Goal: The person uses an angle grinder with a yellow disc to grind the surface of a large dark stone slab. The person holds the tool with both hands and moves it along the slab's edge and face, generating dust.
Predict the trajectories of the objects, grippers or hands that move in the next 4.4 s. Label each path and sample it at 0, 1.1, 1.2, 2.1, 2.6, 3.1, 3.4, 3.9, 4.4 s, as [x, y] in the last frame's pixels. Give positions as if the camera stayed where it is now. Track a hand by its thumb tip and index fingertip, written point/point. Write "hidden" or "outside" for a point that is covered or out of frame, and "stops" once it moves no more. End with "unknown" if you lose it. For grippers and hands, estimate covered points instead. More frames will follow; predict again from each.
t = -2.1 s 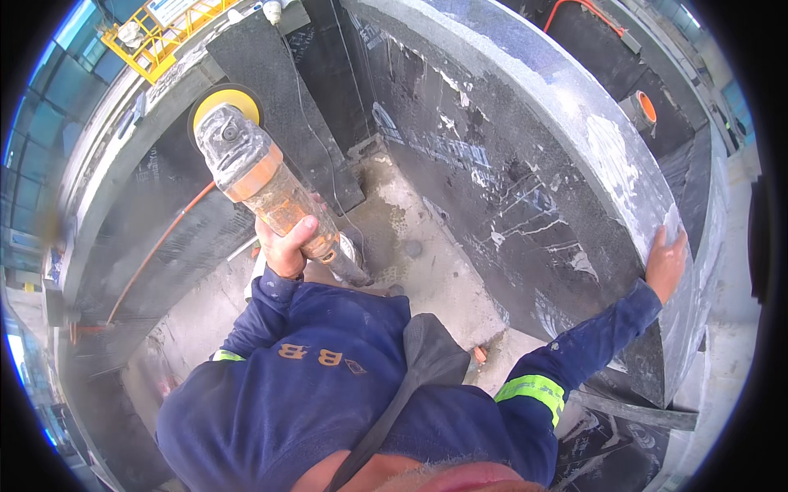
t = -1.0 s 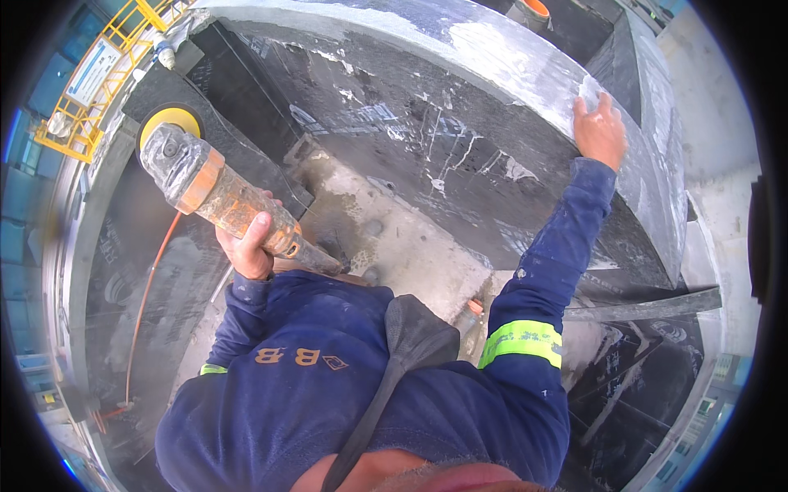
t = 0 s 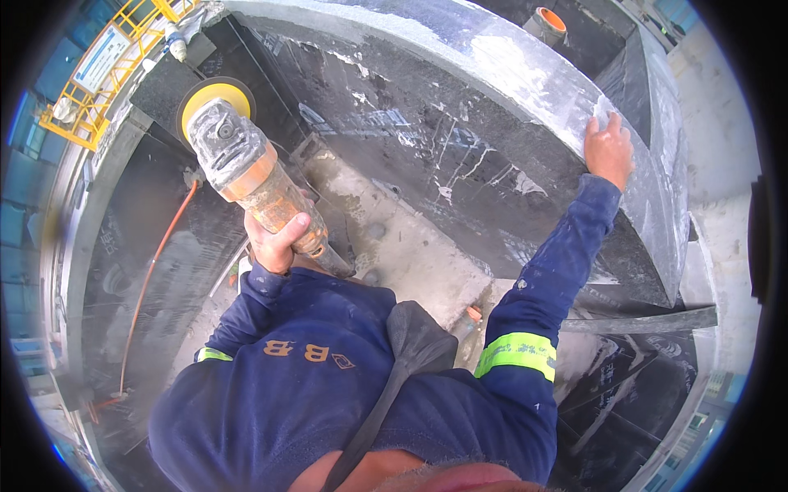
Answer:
orange angle grinder with yellow disc: [259, 187] [299, 149] [290, 149] [261, 166] [262, 183] [265, 198] [258, 199] [256, 192] [230, 216]
left hand: [303, 217]/[289, 182] [326, 191]/[311, 146] [321, 188]/[308, 148] [288, 196]/[283, 169] [297, 214]/[283, 180] [298, 226]/[274, 186] [292, 230]/[265, 188] [288, 218]/[262, 180] [260, 232]/[243, 206]
right hand: [595, 120]/[612, 115] [606, 129]/[619, 125] [607, 131]/[620, 127] [602, 130]/[614, 129] [601, 137]/[606, 129] [610, 132]/[616, 125] [608, 133]/[613, 126] [612, 136]/[615, 127] [617, 133]/[624, 125]

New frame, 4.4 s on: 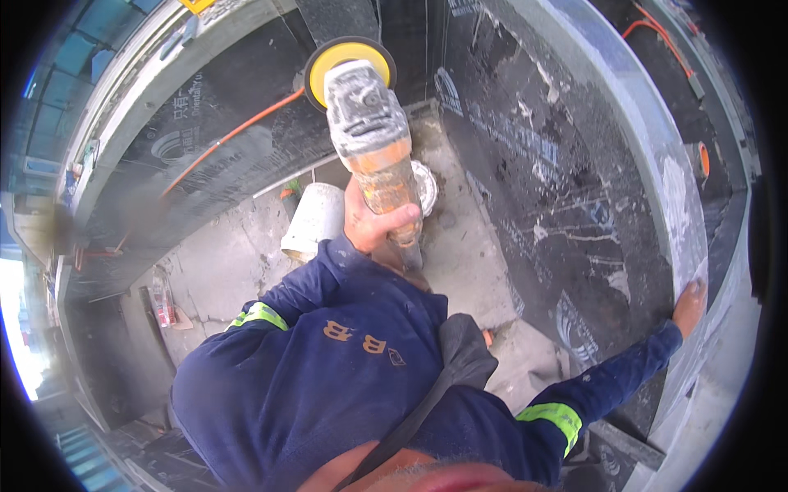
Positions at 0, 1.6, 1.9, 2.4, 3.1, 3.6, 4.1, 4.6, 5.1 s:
orange angle grinder with yellow disc: [383, 170] outside outside outside [615, 11] [608, 24] [559, 8] outside outside
left hand: [414, 208]/[400, 166] outside outside outside outside [576, 39]/[584, 51] [561, 31]/[559, 45] outside outside
right hand: [695, 283]/[702, 279] outside unknown

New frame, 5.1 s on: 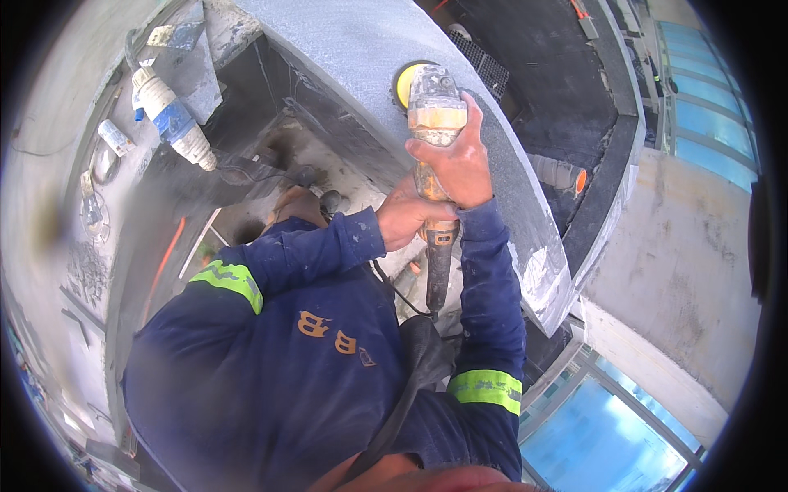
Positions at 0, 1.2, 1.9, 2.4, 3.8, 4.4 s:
orange angle grinder with yellow disc: [436, 160] [485, 150] [472, 152] [481, 155] [479, 154] [456, 146]
left hand: [452, 212]/[458, 175] [492, 190]/[498, 181] [483, 194]/[488, 181] [490, 191]/[493, 183] [483, 191]/[487, 183] [473, 186]/[476, 175]
right hand: [411, 144]/[465, 99] [472, 124]/[522, 104] [462, 130]/[511, 107] [472, 131]/[520, 115] [464, 126]/[514, 104] [438, 127]/[488, 93]

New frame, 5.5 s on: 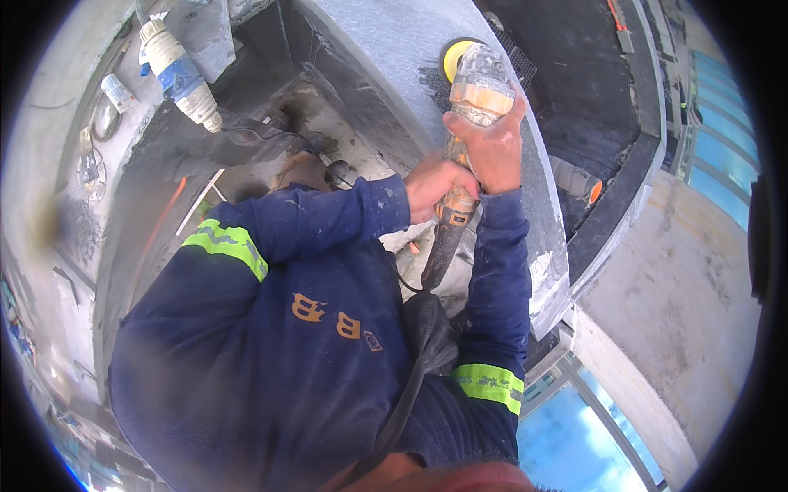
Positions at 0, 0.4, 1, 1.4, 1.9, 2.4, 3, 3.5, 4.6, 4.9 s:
orange angle grinder with yellow disc: [468, 135] [484, 138] [465, 133] [480, 142] [479, 139] [476, 142] [459, 140] [470, 147] stops
left hand: [476, 190]/[483, 170] [487, 186]/[493, 171] [474, 186]/[481, 168] [482, 191]/[491, 174] [483, 193]/[490, 172] [480, 195]/[489, 174] [465, 196]/[474, 170] [471, 206]/[481, 180] [475, 205]/[485, 183] [474, 210]/[482, 187]
right hand: [451, 116]/[513, 87] [465, 110]/[525, 85] [445, 114]/[508, 82] [460, 115]/[522, 90] [459, 116]/[519, 87] [456, 117]/[518, 87] [436, 119]/[498, 81] [448, 128]/[511, 94] [448, 126]/[511, 90] [449, 132]/[509, 96]

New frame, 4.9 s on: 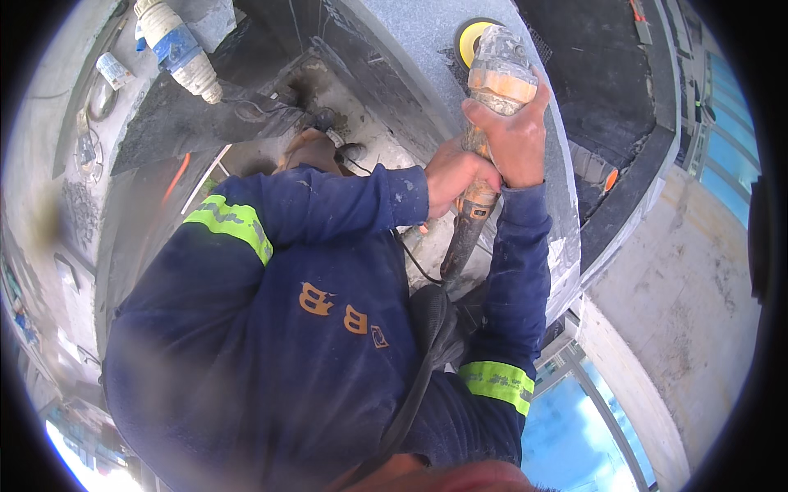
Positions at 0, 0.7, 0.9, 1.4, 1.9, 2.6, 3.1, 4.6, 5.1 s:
orange angle grinder with yellow disc: [490, 127] [484, 132] [472, 133] [466, 129] [483, 134] [484, 131] [502, 126] [514, 128] [508, 127]
left hand: [492, 189]/[500, 165] [486, 196]/[492, 164] [481, 197]/[487, 165] [478, 191]/[483, 158] [491, 191]/[498, 164] [499, 188]/[504, 157] [506, 185]/[511, 160] [519, 179]/[522, 156] [512, 181]/[517, 158]
right hand: [467, 105]/[531, 71] [459, 114]/[524, 75] [448, 120]/[512, 72] [443, 115]/[505, 65] [461, 119]/[525, 78] [463, 116]/[522, 74] [481, 101]/[542, 76] [500, 103]/[551, 86] [492, 102]/[549, 81]

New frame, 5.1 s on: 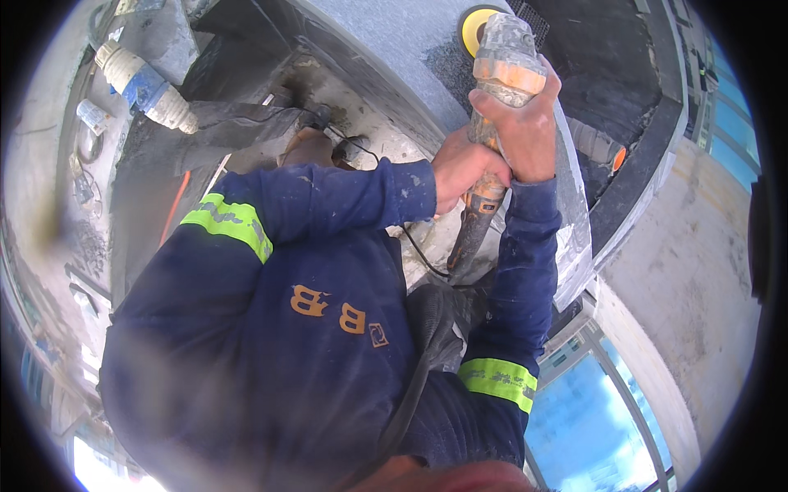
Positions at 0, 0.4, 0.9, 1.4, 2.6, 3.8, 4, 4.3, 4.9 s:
orange angle grinder with yellow disc: [497, 118] [528, 120] [486, 125] [496, 115] [473, 135] [489, 138] [483, 142] [479, 140] [533, 128]
left hand: [505, 177]/[511, 150] [533, 167]/[536, 150] [492, 193]/[498, 167] [510, 174]/[515, 151] [493, 196]/[497, 162] [497, 205]/[501, 173] [498, 201]/[501, 171] [500, 197]/[503, 168] [544, 174]/[545, 160]
right hand: [477, 94]/[540, 63] [512, 93]/[545, 76] [462, 109]/[528, 69] [475, 99]/[534, 60] [453, 117]/[516, 65] [460, 124]/[523, 76] [458, 126]/[520, 73] [459, 125]/[514, 74] [518, 102]/[554, 80]

